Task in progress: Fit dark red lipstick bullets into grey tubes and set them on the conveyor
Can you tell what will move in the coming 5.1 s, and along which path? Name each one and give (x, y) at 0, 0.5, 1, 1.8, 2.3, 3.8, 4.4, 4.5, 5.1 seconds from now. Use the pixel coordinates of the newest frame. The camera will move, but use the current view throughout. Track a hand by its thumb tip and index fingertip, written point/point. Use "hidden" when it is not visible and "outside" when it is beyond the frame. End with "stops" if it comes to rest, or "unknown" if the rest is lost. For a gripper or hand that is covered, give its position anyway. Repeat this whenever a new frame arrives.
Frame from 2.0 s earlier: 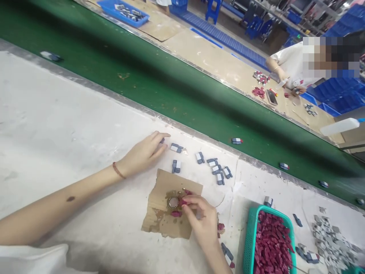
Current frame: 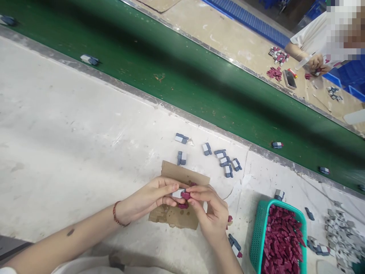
grey lipstick tube: (178, 194) (177, 194) (184, 187) (292, 152) stops
grey lipstick tube: (181, 139) (181, 139) (181, 139) (181, 139) (184, 138) (170, 175) (175, 197) (175, 198) (212, 151)
dark red lipstick bullet: (186, 196) (186, 195) (192, 190) (295, 151) stops
dark red lipstick bullet: hidden hidden hidden hidden (287, 233) (187, 193) (185, 196) (184, 197) (206, 209)
left hand: (183, 185)/(187, 192) (186, 199)/(182, 208) (185, 184)/(185, 184) (198, 129)/(198, 125) (191, 144)/(190, 139) (177, 181)/(177, 181) (179, 197)/(179, 207) (179, 197)/(179, 207) unknown
right hand: (191, 197)/(188, 200) (189, 195)/(185, 196) (219, 203)/(212, 199) (271, 213)/(270, 212) (275, 222)/(266, 213) (194, 197)/(191, 196) (192, 200)/(188, 200) (191, 200)/(187, 201) (200, 207)/(194, 208)

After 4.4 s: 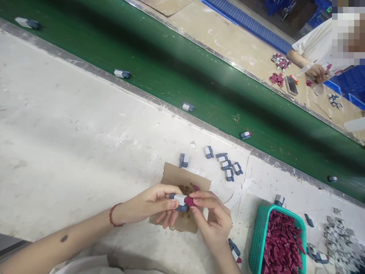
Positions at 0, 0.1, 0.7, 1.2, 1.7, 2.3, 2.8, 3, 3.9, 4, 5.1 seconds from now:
grey lipstick tube: (179, 202) (178, 202) (215, 158) (237, 132) (308, 163) stops
grey lipstick tube: (188, 107) (188, 107) (188, 107) (207, 118) (221, 125) (185, 169) (169, 173) (169, 176) (176, 192) (175, 192) (213, 116)
dark red lipstick bullet: (190, 202) (189, 202) (200, 209) (245, 133) (312, 165) stops
dark red lipstick bullet: hidden hidden hidden hidden hidden (213, 200) (181, 201) (182, 198) (185, 194) (184, 195) (215, 139)
right hand: (194, 204)/(191, 204) (194, 205)/(189, 205) (202, 211)/(196, 212) (271, 239)/(266, 228) (282, 234)/(273, 225) (215, 202)/(209, 198) (184, 200)/(178, 203) (189, 199)/(182, 203) (190, 195)/(186, 195) (190, 196)/(184, 196) (280, 228)/(270, 221)

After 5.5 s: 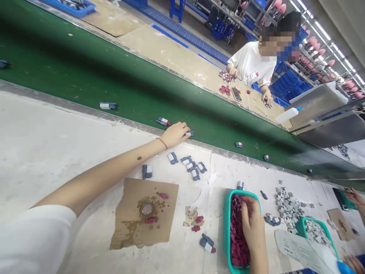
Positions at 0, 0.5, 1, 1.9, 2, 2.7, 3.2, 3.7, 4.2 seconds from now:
grey lipstick tube: (189, 134) (146, 152) (99, 168) (115, 177) (122, 183) (119, 190) (115, 190) (128, 191) (166, 131)
dark red lipstick bullet: hidden (157, 204) (129, 201) (139, 193) (141, 192) (127, 188) (121, 190) (134, 193) (174, 132)
left hand: (190, 137)/(192, 135) (160, 146)/(153, 155) (114, 159)/(121, 172) (138, 182)/(141, 184) (140, 190)/(144, 190) (133, 196)/(134, 202) (139, 193)/(135, 204) (146, 195)/(140, 205) (170, 131)/(170, 130)
right hand: (243, 202)/(241, 200) (164, 200)/(162, 210) (142, 202)/(142, 214) (155, 193)/(154, 203) (160, 189)/(158, 201) (153, 191)/(148, 196) (144, 198)/(137, 204) (151, 200)/(148, 206) (239, 206)/(232, 202)

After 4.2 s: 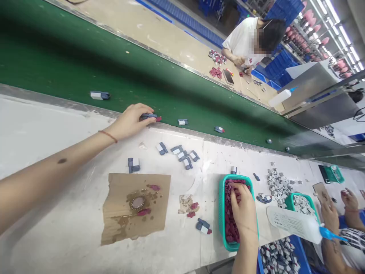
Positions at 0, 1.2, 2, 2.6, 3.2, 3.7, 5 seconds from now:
grey lipstick tube: (148, 117) (226, 133) stops
grey lipstick tube: (182, 122) (173, 142) (126, 177) (128, 189) (126, 201) (124, 198) (182, 119)
dark red lipstick bullet: (159, 119) (229, 133) stops
dark red lipstick bullet: hidden (234, 191) (104, 198) (113, 189) (114, 191) (117, 191) (187, 120)
left hand: (155, 118)/(155, 118) (179, 145)/(177, 145) (123, 177)/(131, 168) (128, 190)/(137, 187) (134, 202)/(137, 207) (135, 199)/(139, 206) (207, 128)/(209, 128)
right hand: (232, 189)/(226, 186) (235, 189)/(235, 187) (137, 200)/(128, 202) (145, 193)/(144, 193) (142, 196)/(144, 194) (142, 196)/(140, 200) (234, 192)/(230, 189)

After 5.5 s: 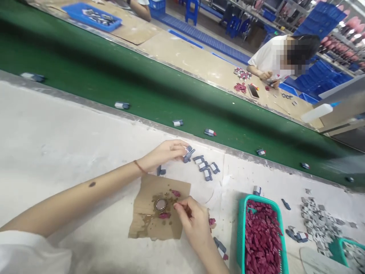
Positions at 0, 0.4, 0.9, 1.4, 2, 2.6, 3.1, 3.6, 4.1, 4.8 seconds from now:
grey lipstick tube: (188, 153) (145, 165) (146, 178) (151, 186) (146, 188) (153, 194) (199, 159) (234, 141) stops
grey lipstick tube: (122, 106) (122, 106) (122, 106) (122, 106) (122, 106) (122, 106) (122, 106) (193, 132) (197, 155) (197, 155)
grey lipstick tube: (178, 123) (178, 123) (178, 123) (178, 123) (178, 123) (178, 123) (178, 123) (178, 123) (178, 123) (268, 159)
dark red lipstick bullet: (176, 205) (153, 200) (163, 195) (169, 192) (159, 194) (161, 198) (205, 164) (238, 145) stops
left hand: (190, 152)/(189, 150) (156, 173)/(154, 168) (157, 185)/(154, 177) (159, 193)/(165, 187) (154, 192)/(159, 192) (164, 196)/(161, 198) (204, 163)/(204, 162) (192, 134)/(190, 130) (226, 152)/(225, 149) (259, 159)/(258, 153)
right hand: (177, 203)/(175, 212) (157, 201)/(155, 210) (168, 193)/(164, 204) (176, 186)/(173, 196) (166, 192)/(161, 195) (165, 198)/(162, 204) (214, 199)/(213, 188) (273, 243)/(267, 234) (263, 230)/(254, 222) (261, 233)/(256, 224)

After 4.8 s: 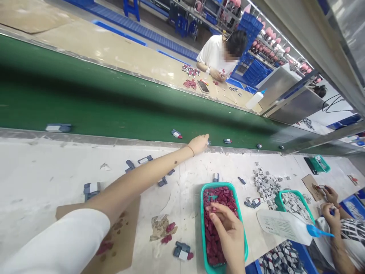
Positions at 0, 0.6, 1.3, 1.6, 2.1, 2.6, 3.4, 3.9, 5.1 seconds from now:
grey lipstick tube: (208, 142) (117, 161) (106, 207) (104, 210) (76, 241) (63, 241) (102, 132) (112, 130) (112, 130)
grey lipstick tube: (58, 128) (58, 128) (58, 128) (58, 128) (58, 128) (58, 128) (58, 128) (160, 137) (2, 215)
dark red lipstick bullet: (209, 209) (89, 225) (49, 235) (61, 225) (51, 231) (43, 234) (101, 132) (122, 129) (122, 129)
left hand: (212, 145)/(211, 139) (91, 168)/(94, 164) (61, 213)/(79, 206) (56, 213)/(81, 215) (42, 237)/(50, 255) (58, 234)/(61, 252) (114, 130)/(118, 133) (167, 140)/(170, 135) (57, 208)/(69, 203)
right hand: (211, 212)/(209, 205) (120, 222)/(112, 223) (86, 230)/(74, 238) (97, 221)/(85, 227) (84, 230)/(73, 232) (82, 233)/(61, 241) (208, 192)/(204, 191) (205, 192)/(204, 197) (119, 213)/(125, 209)

